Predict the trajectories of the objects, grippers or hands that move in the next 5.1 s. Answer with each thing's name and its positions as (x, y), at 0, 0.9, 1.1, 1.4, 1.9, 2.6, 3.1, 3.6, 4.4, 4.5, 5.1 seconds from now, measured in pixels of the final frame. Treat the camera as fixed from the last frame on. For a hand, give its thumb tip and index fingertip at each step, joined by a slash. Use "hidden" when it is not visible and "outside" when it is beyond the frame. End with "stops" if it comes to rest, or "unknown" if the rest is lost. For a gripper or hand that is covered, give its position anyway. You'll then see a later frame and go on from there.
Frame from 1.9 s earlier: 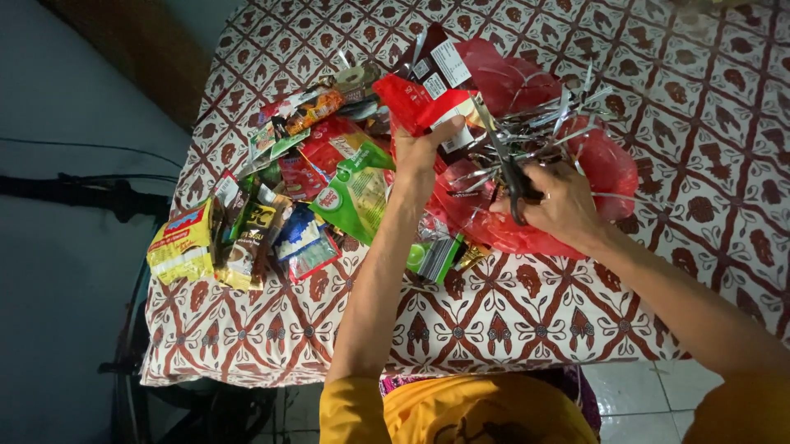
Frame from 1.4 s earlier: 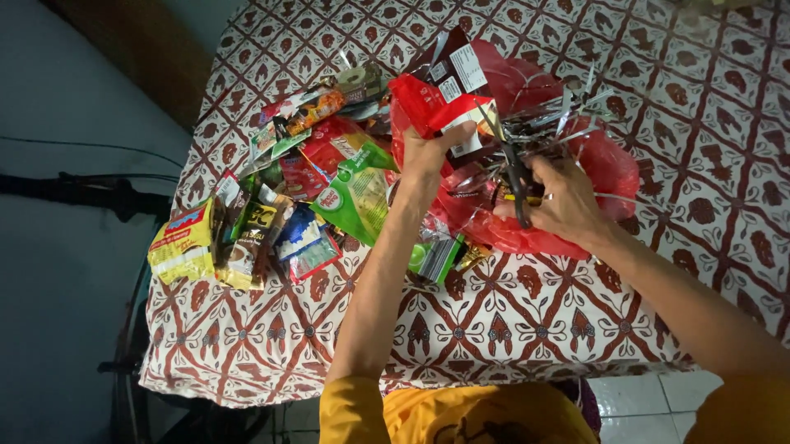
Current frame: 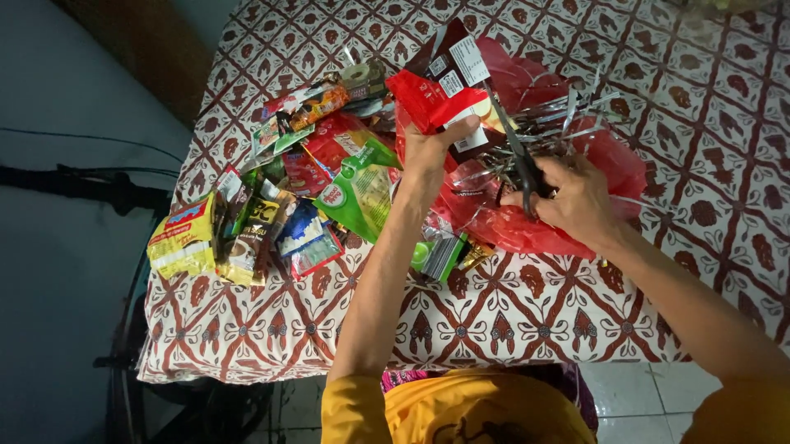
black-handled scissors: (517, 149) (522, 150) (521, 149) (529, 151) (527, 146) (531, 142) stops
red and brown snack wrapper: (447, 94) (460, 103) (459, 102) (476, 111) (477, 114) (484, 119) (487, 127) (483, 124) (482, 126) (481, 126) (487, 130)
left hand: (481, 120)/(461, 103) (482, 136)/(467, 119) (482, 134)/(468, 118) (501, 145)/(485, 122) (498, 143)/(484, 118) (498, 128)/(476, 127) (502, 143)/(490, 126) (502, 140)/(486, 124) (506, 142)/(489, 122) (503, 142)/(487, 123) (512, 145)/(497, 132)

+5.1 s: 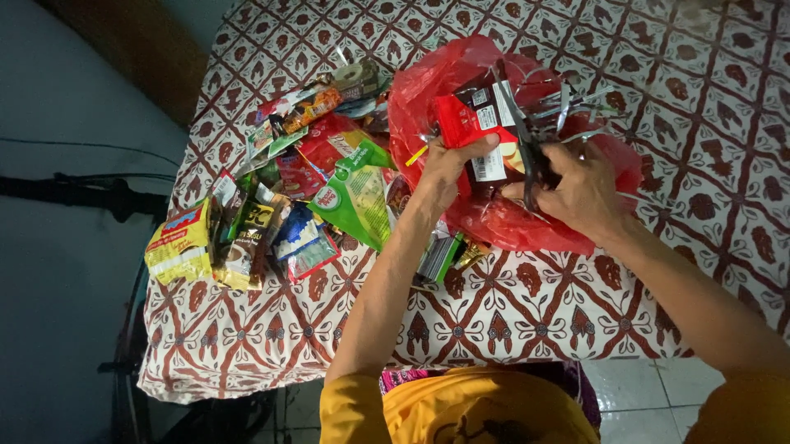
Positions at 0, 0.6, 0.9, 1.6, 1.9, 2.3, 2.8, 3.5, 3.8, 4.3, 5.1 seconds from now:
black-handled scissors: (525, 138) (533, 139) (531, 134) (534, 131) (528, 134) (522, 134) (511, 135) (515, 142) (510, 142) (509, 144) (524, 145)
red and brown snack wrapper: (480, 128) (490, 136) (487, 133) (492, 137) (484, 135) (478, 136) (466, 131) (453, 125) (460, 127) stops
left hand: (505, 143)/(491, 129) (513, 148)/(499, 129) (506, 149)/(494, 134) (508, 151)/(496, 138) (505, 142)/(488, 130) (488, 141)/(475, 127) (450, 129)/(443, 132) (458, 108)/(445, 117) (444, 123)/(436, 127) (461, 115)/(451, 122) (467, 110)/(454, 117)
right hand: (505, 187)/(533, 166) (513, 191)/(539, 162) (513, 187)/(536, 167) (511, 185)/(533, 160) (511, 188)/(528, 161) (509, 190)/(524, 158) (518, 188)/(524, 137) (519, 182)/(527, 147) (522, 179)/(524, 143) (527, 187)/(527, 148) (501, 189)/(522, 147)

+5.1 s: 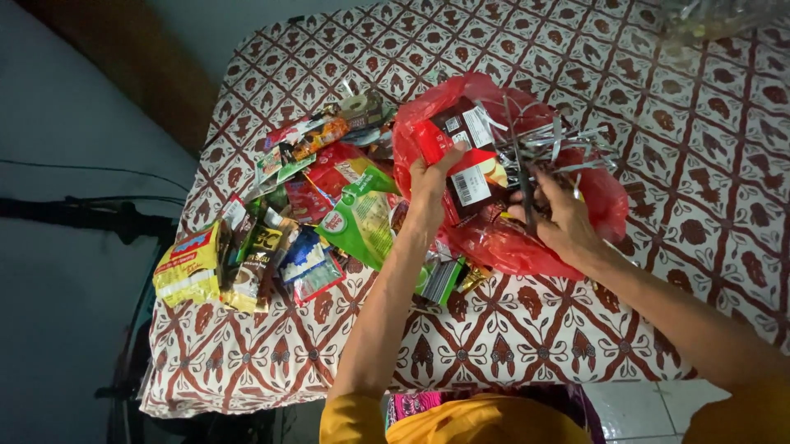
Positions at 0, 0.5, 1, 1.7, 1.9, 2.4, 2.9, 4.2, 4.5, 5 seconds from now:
black-handled scissors: (522, 173) (518, 184) (511, 181) (513, 191) (516, 180) (505, 197) (533, 179) (533, 169) (538, 162) (522, 178)
red and brown snack wrapper: (462, 158) (459, 153) (446, 151) (454, 152) (450, 151) (457, 151) (449, 154) (441, 153) (432, 149) (404, 137)
left hand: (467, 140)/(455, 146) (460, 142)/(451, 151) (444, 134)/(433, 138) (454, 143)/(447, 143) (456, 142)/(443, 141) (463, 144)/(454, 146) (456, 142)/(439, 140) (451, 139)/(438, 138) (436, 140)/(427, 141) (400, 128)/(398, 134)
right hand: (501, 214)/(520, 174) (518, 227)/(532, 186) (520, 224)/(532, 189) (507, 238)/(521, 198) (510, 226)/(526, 200) (508, 242)/(512, 204) (506, 223)/(526, 182) (516, 201)/(515, 189) (529, 196)/(530, 172) (522, 221)/(531, 190)

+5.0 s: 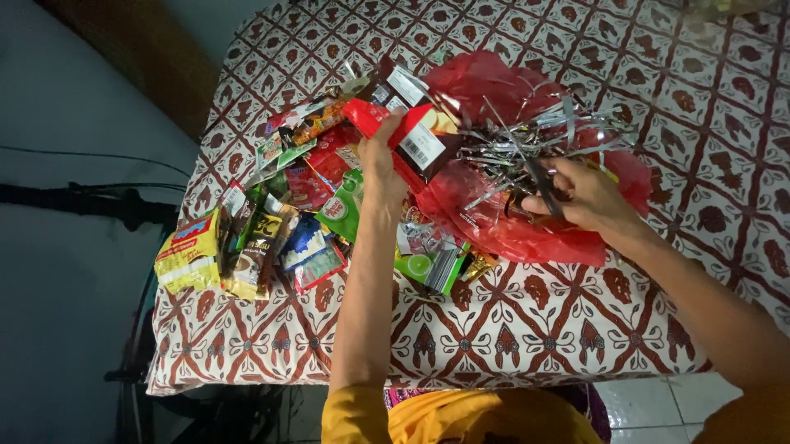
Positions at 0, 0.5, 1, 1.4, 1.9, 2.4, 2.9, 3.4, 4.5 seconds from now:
black-handled scissors: (531, 163) (517, 178) (529, 170) (531, 161) (532, 161) (531, 166) (529, 167) (527, 168) (535, 159)
red and brown snack wrapper: (407, 120) (438, 126) (466, 143) (480, 150) (481, 151) (484, 160) (483, 161) (475, 156) (485, 165)
left hand: (403, 110)/(401, 117) (436, 118)/(428, 122) (474, 132)/(466, 133) (493, 141)/(482, 138) (493, 143)/(482, 139) (480, 153)/(471, 145) (487, 154)/(476, 147) (484, 147)/(473, 146) (489, 158)/(480, 151)
right hand: (531, 207)/(541, 176) (518, 231)/(528, 200) (523, 214)/(531, 183) (528, 206)/(535, 177) (521, 207)/(531, 191) (513, 215)/(532, 181) (516, 213)/(532, 173) (515, 218)/(529, 184) (535, 210)/(543, 177)

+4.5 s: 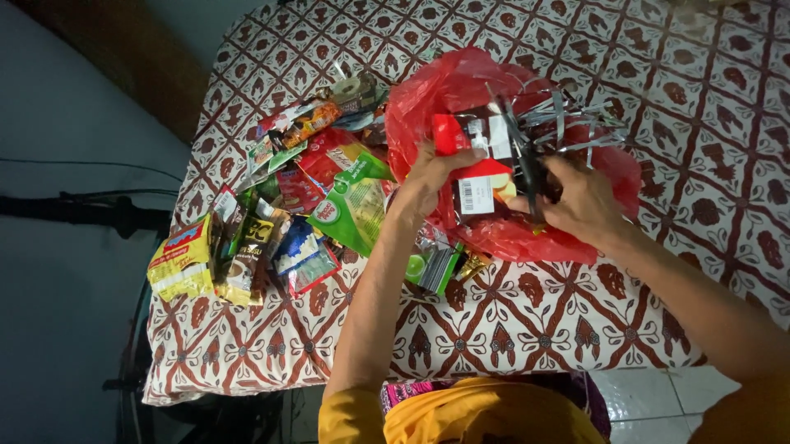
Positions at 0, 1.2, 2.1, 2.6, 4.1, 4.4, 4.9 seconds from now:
black-handled scissors: (526, 155) (528, 153) (528, 157) (531, 160) (505, 178) (516, 165) (508, 171)
red and brown snack wrapper: (475, 163) (482, 168) (484, 172) (458, 145) (418, 116) (437, 97) (427, 103)
left hand: (479, 156)/(471, 149) (473, 162)/(465, 158) (487, 166)/(479, 160) (465, 138)/(453, 131) (418, 121)/(416, 116) (430, 119)/(425, 104) (455, 137)/(439, 115)
right hand: (527, 207)/(535, 173) (511, 208)/(536, 176) (514, 205)/(536, 174) (516, 206)/(534, 177) (507, 224)/(514, 195) (507, 213)/(520, 184) (510, 217)/(517, 191)

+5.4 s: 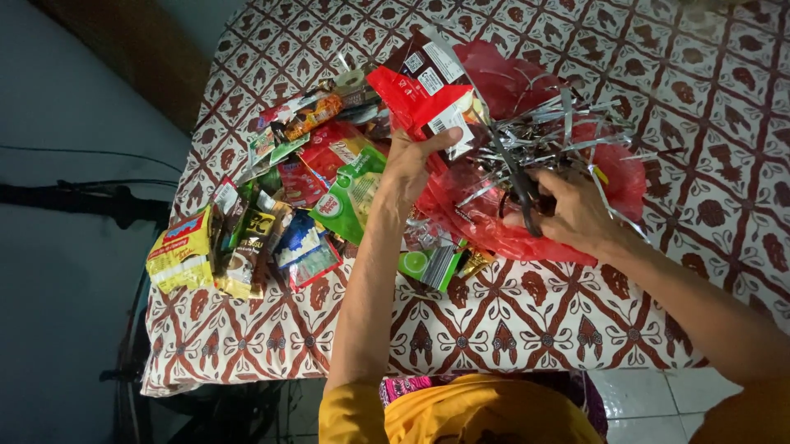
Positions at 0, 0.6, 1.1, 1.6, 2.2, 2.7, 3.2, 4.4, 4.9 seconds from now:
red and brown snack wrapper: (430, 96) (425, 96) (436, 99) (445, 99) (443, 101) (440, 100) (413, 91) (437, 98) (446, 100)
left hand: (460, 130)/(447, 107) (458, 128)/(444, 107) (471, 134)/(456, 113) (454, 148)/(442, 128) (476, 137)/(463, 117) (462, 142)/(451, 127) (445, 122)/(430, 109) (459, 136)/(446, 125) (475, 138)/(462, 119)
right hand: (515, 221)/(518, 188) (517, 216)/(519, 187) (523, 216)/(522, 187) (527, 223)/(532, 197) (519, 217)/(530, 193) (508, 226)/(522, 190) (508, 224)/(524, 190) (516, 217)/(525, 186) (527, 210)/(534, 185)

